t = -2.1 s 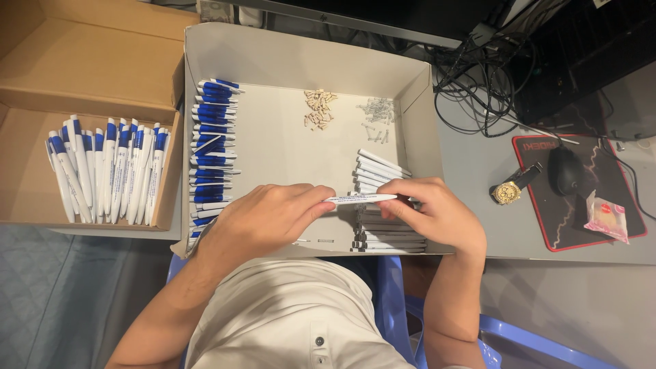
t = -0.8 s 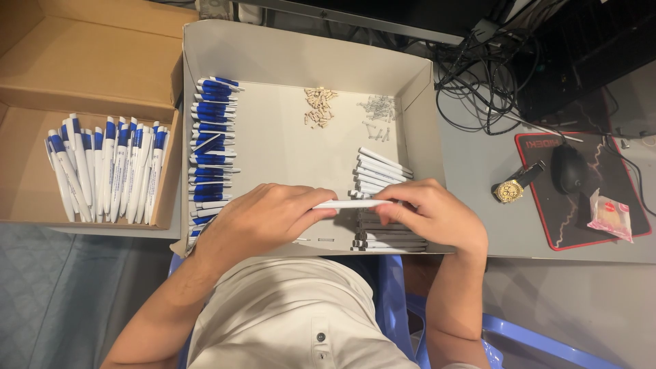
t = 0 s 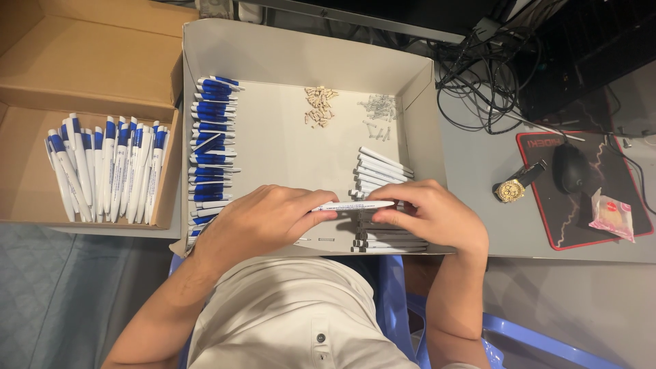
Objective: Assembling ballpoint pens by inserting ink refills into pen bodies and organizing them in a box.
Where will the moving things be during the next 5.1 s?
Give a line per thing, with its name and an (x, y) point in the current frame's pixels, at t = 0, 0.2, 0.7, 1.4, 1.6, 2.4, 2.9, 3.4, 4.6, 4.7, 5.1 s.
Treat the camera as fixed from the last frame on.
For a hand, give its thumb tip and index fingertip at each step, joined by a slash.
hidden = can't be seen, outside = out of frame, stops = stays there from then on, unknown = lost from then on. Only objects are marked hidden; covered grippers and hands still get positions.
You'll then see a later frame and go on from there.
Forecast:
white and blue ballpoint pen: (340, 206) (339, 207) (338, 209) (344, 198) (309, 193) (93, 130) (114, 133) (138, 138) stops
thin white ink refill: hidden hidden hidden hidden hidden hidden hidden hidden (314, 106) (320, 100) (340, 111)
left hand: (328, 214)/(332, 210) (329, 213)/(336, 210) (333, 218)/(335, 206) (321, 203)/(338, 193) (300, 206)/(294, 187) (96, 106)/(78, 73) (165, 128)/(147, 104) (247, 231)/(245, 220) (305, 107)/(295, 114) (304, 111)/(303, 111) (278, 112)/(283, 120)
right hand: (374, 211)/(366, 209) (377, 210)/(371, 218) (373, 212)/(364, 213) (385, 203)/(389, 219) (376, 223)/(365, 199) (380, 213)/(369, 201) (380, 209)/(373, 199) (400, 206)/(396, 206) (392, 206)/(383, 203) (391, 205)/(383, 203) (393, 198)/(384, 194)

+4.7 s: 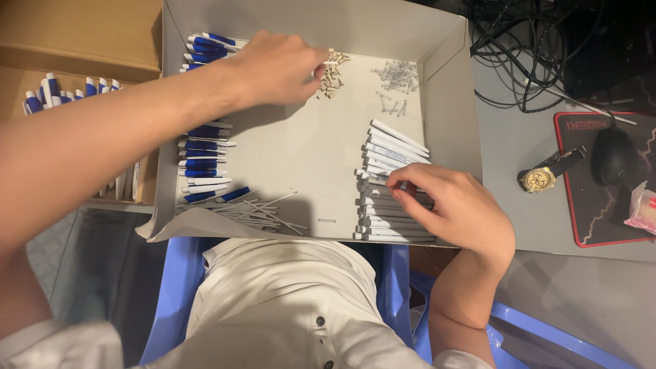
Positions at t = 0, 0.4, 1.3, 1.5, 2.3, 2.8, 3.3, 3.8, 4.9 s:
white pen barrel: hidden hidden hidden hidden (407, 158) (399, 172) (402, 185) (408, 164) (407, 169)
thin white ink refill: (328, 64) (351, 78) (398, 108) (396, 110) (381, 59) (387, 85) (398, 87) (372, 38) (383, 74)
left hand: (309, 77)/(308, 77) (281, 77)/(286, 87) (371, 114)/(376, 114) (369, 119)/(374, 116) (384, 109)/(382, 102) (365, 88)/(366, 93) (348, 81)/(367, 90) (367, 58)/(372, 65) (348, 83)/(361, 90)
right hand: (401, 192)/(392, 188) (404, 184)/(394, 178) (398, 187)/(388, 178) (398, 187)/(388, 176) (428, 177)/(407, 173) (402, 185)/(381, 146) (406, 185)/(398, 183) (409, 171)/(397, 160) (411, 172)/(402, 165)

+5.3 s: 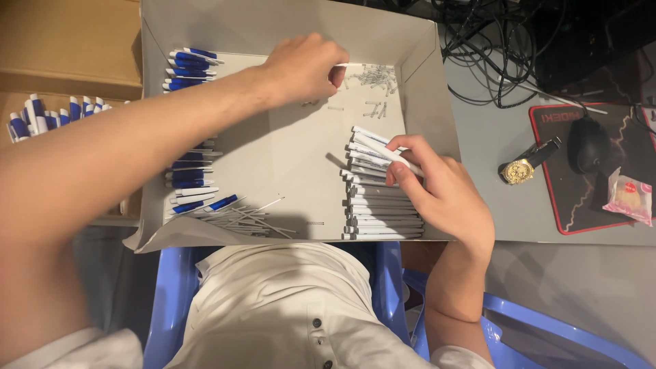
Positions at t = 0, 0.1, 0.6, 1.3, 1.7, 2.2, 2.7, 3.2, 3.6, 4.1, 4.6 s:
white pen barrel: (392, 156) (392, 150) (386, 157) (411, 141) (402, 153) (413, 139) (413, 141) (399, 148) (398, 140) (389, 152) (380, 159)
thin white ink refill: (346, 65) (343, 71) (341, 109) (354, 101) (364, 140) (347, 147) (349, 150) (361, 161) (327, 136) (327, 130) (335, 140)
small metal spring: (335, 108) (335, 108) (335, 108) hidden hidden hidden hidden (374, 164) (344, 138) (338, 133) (342, 146)
left hand: (319, 84)/(332, 91) (331, 96)/(334, 98) (329, 129)/(326, 123) (360, 130)/(355, 130) (372, 164)/(366, 165) (352, 169)/(343, 171) (352, 171)/(344, 174) (365, 183)/(359, 183) (344, 162)/(335, 162) (331, 156)/(324, 158) (326, 153)/(323, 153)
right hand: (400, 166)/(393, 154) (403, 164)/(394, 153) (399, 167)/(385, 156) (412, 153)/(389, 149) (391, 162)/(384, 172) (401, 156)/(397, 158) (400, 156)/(397, 157) (390, 164)/(384, 160) (414, 154)/(394, 127) (404, 161)/(381, 152) (393, 170)/(375, 158)

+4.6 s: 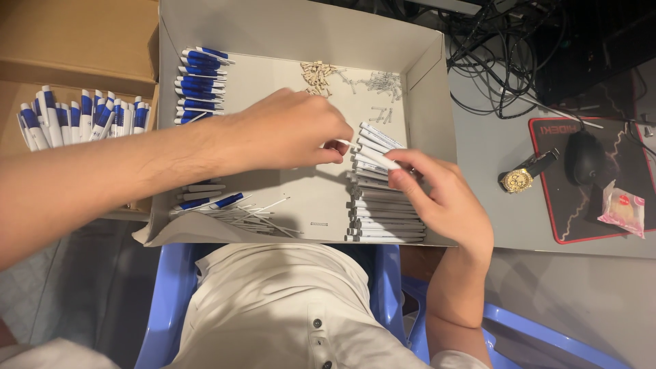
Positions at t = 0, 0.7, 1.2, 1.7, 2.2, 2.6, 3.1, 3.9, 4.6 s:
white pen barrel: (387, 162) (387, 178) (386, 178) (384, 177) (381, 179) (380, 177) (377, 180) (375, 181) (373, 190)
small beige pen clicker part: hidden hidden hidden (381, 160) (375, 162) (372, 163) (367, 168) (354, 167) (342, 183)
blue pen top with white clip: hidden hidden hidden hidden hidden hidden hidden (257, 130) (325, 181)
left hand: (334, 154)/(330, 154) (362, 107)/(362, 103) (390, 131)/(386, 137) (372, 155)/(373, 163) (368, 162)/(367, 169) (358, 164)/(373, 155) (217, 99)/(211, 94) (250, 133)/(250, 123) (326, 195)/(323, 176)
right hand: (400, 172)/(382, 160) (387, 186)/(379, 185) (388, 187)/(385, 187) (386, 188)/(386, 185) (382, 192)/(381, 185) (384, 190)/(379, 182) (382, 193)/(382, 188) (382, 193)/(378, 185) (380, 197)/(370, 188)

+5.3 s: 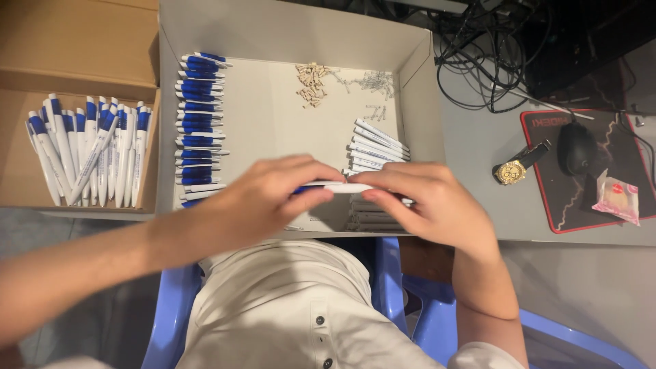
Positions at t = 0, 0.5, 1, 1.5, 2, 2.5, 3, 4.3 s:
white pen barrel: (357, 189) (332, 190) stops
left hand: (330, 198)/(342, 186) (297, 199)/(293, 192) (300, 191)/(300, 187) (306, 192)/(299, 181) (297, 183)/(297, 183) (298, 185)/(293, 189) (307, 194)/(297, 183) (305, 194)/(303, 177)

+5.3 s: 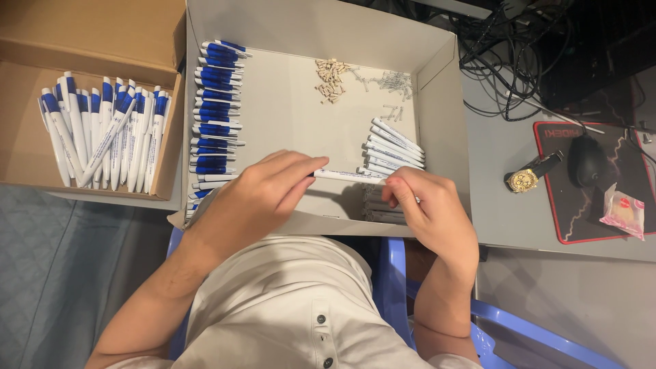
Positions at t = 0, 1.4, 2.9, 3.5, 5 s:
white pen barrel: (354, 177) (362, 189) (91, 124) hidden hidden
blue pen top with white clip: (311, 174) (311, 187) (64, 52) hidden hidden
left hand: (308, 182)/(326, 161) (313, 197)/(324, 178) (74, 57)/(72, 40) (197, 109)/(184, 104) (288, 181)/(271, 182)
right hand: (394, 178)/(391, 202) (384, 193)/(377, 191) (372, 206)/(365, 186) (382, 198)/(367, 187) (406, 207)/(394, 205)

